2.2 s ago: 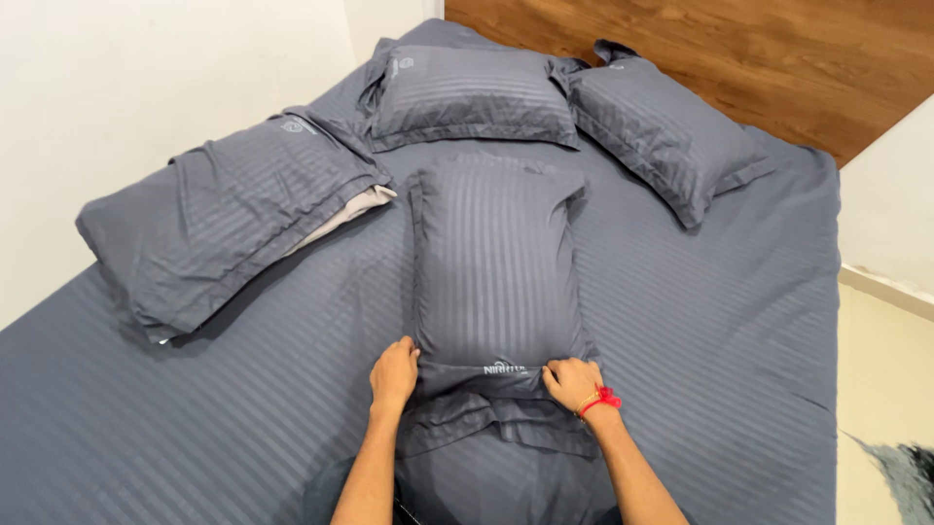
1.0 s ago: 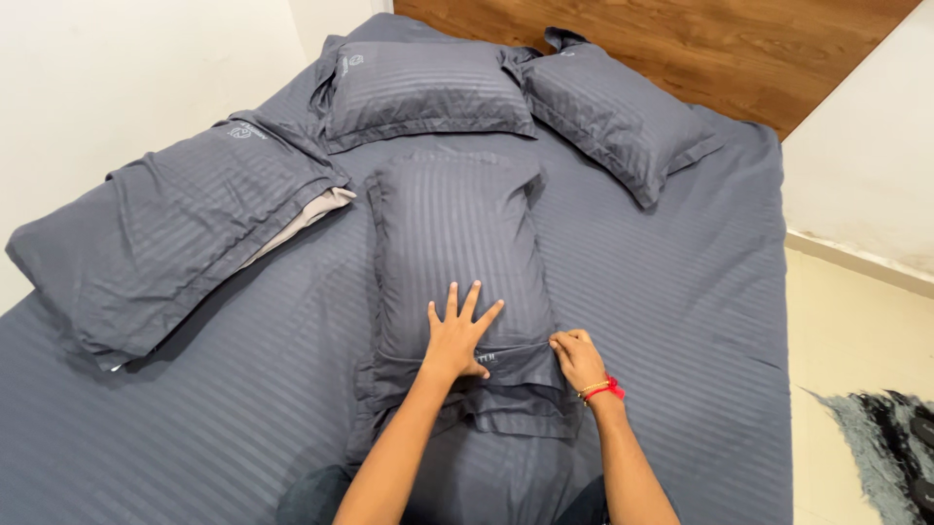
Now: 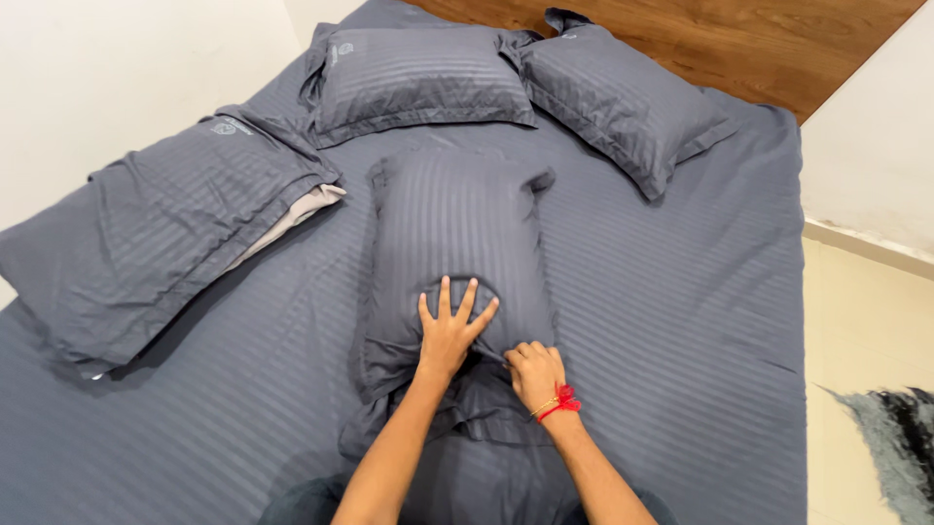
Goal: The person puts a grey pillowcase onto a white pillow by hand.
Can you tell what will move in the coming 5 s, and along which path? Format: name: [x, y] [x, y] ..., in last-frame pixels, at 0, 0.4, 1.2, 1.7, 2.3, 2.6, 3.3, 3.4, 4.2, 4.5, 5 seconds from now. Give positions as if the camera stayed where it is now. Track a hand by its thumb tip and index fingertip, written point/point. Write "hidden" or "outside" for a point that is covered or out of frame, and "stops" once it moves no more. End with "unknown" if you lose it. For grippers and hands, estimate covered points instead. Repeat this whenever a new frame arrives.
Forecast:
pillow in grey striped pillowcase: [458, 277] [461, 274] [459, 288] [446, 272] [442, 280] [439, 277] [448, 280] [437, 284] [441, 278] stops
left hand: [464, 327]/[496, 299] [455, 367]/[472, 347] [385, 391]/[388, 393] [387, 388]/[388, 392] [419, 412]/[417, 411] [421, 412]/[419, 414] [434, 416]/[434, 421] [431, 415]/[431, 423] [414, 349]/[426, 260] [416, 354]/[424, 268] [424, 357]/[425, 265]
right hand: [511, 366]/[506, 361] [515, 384]/[523, 358] [528, 382]/[527, 371] [412, 378]/[389, 288] [422, 381]/[399, 295] [380, 345]/[389, 264] [405, 353]/[398, 278] [429, 345]/[417, 270] [446, 339]/[461, 259] [446, 286]/[461, 232] [440, 256]/[467, 186]

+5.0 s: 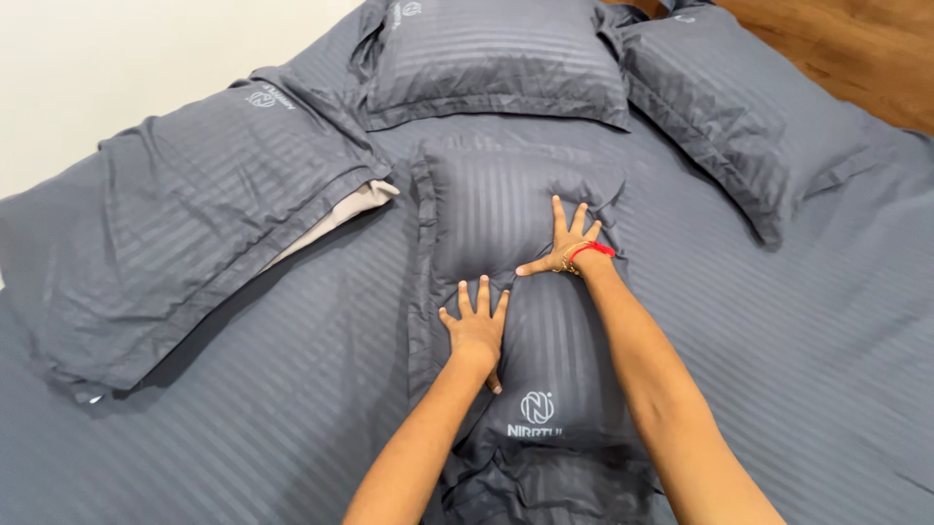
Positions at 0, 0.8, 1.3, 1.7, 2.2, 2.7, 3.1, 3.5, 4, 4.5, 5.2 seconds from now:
pillow in grey striped pillowcase: [522, 303] [516, 305] [523, 310] [517, 306] [529, 316] [533, 308] [536, 292] [532, 290] [523, 309] [523, 329] [525, 325]
left hand: [495, 396]/[505, 289] [482, 382]/[499, 284] [488, 378]/[499, 288] [465, 449]/[460, 393] [392, 449]/[386, 435] [388, 444]/[382, 410] [398, 378]/[389, 342] [417, 400]/[412, 399] [373, 391]/[371, 399] [407, 462]/[400, 432] [465, 448]/[452, 436]
right hand: [518, 277]/[556, 200] [539, 424]/[548, 313] [540, 403]/[556, 305] [566, 445]/[614, 370] [665, 456]/[666, 454] [628, 472]/[642, 480] [676, 404]/[667, 394] [628, 398]/[669, 399] [646, 403]/[651, 425] [663, 405]/[656, 404] [674, 385]/[671, 373]

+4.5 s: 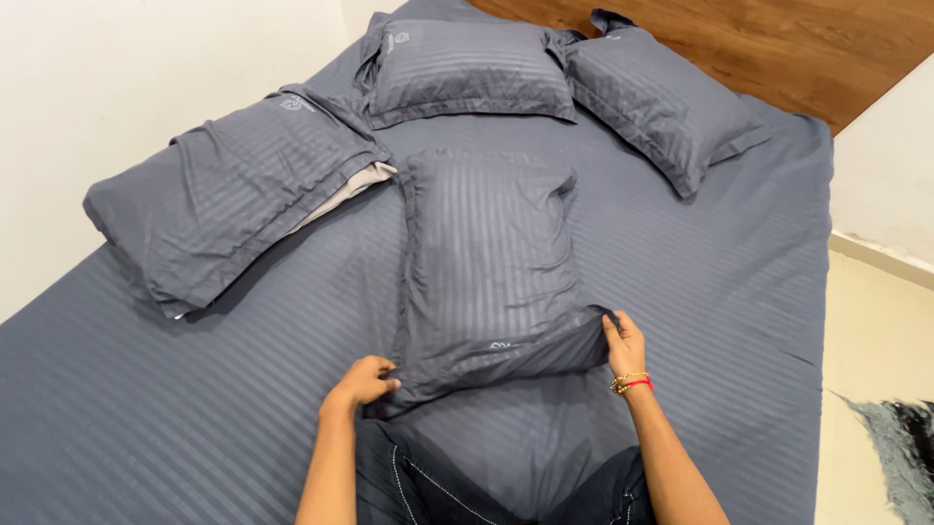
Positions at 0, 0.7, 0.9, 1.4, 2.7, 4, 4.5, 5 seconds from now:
pillow in grey striped pillowcase: [490, 268] [490, 261] [487, 259] [486, 260] [433, 266] [463, 280] [459, 285] [455, 283]
left hand: [401, 382]/[396, 363] [446, 354]/[436, 349] [438, 318]/[430, 314] [475, 334]/[470, 299] [345, 301]/[311, 292] [334, 305]/[331, 309] [300, 295]/[310, 289] [337, 297]/[316, 298]
right hand: [604, 317]/[600, 319] [612, 302]/[610, 295] [606, 302]/[605, 297] [497, 365]/[503, 315] [451, 381]/[467, 334] [592, 296]/[606, 294] [595, 302]/[601, 304] [575, 301]/[598, 281]

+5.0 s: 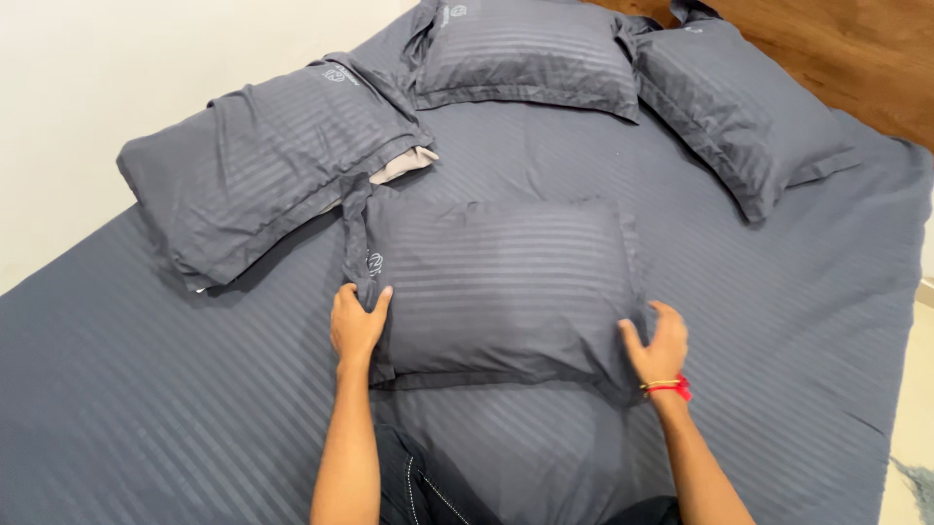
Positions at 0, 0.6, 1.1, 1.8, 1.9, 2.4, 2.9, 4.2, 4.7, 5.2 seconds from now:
pillow in grey striped pillowcase: [499, 289] [504, 291] [505, 292] [472, 240] [470, 230] [412, 259] [458, 231] [526, 342] [537, 338] [530, 334]
left hand: [376, 291]/[354, 289] [394, 296]/[369, 285] [361, 285]/[356, 289] [403, 140]/[407, 146] [452, 82]/[444, 97] [435, 212]/[410, 172] [275, 90]/[283, 85] [412, 339]/[374, 325] [407, 353]/[422, 342] [423, 310]/[409, 315]
right hand: [624, 322]/[653, 304] [539, 356]/[564, 307] [531, 368]/[538, 320] [534, 316]/[563, 271] [576, 246]/[608, 199] [574, 124]/[543, 104] [695, 81]/[670, 40] [622, 390]/[678, 382] [624, 371]/[671, 346] [620, 369]/[673, 348]

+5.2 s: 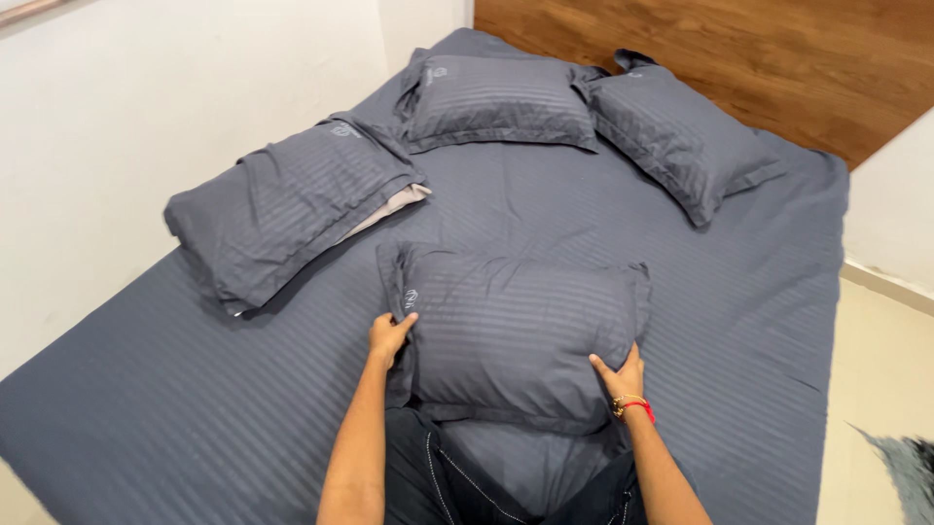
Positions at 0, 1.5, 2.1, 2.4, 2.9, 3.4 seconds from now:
pillow in grey striped pillowcase: [514, 335] [524, 329] [621, 158] stops
left hand: [416, 315]/[404, 321] [451, 305]/[432, 268] [529, 220]/[511, 194] [404, 279]/[381, 274] [350, 269]/[324, 274] [302, 279]/[294, 283]
right hand: [589, 354]/[634, 334] [598, 349]/[628, 329] [668, 242]/[711, 231] [530, 268]/[562, 243] [348, 195]/[354, 225] [330, 220]/[333, 230]

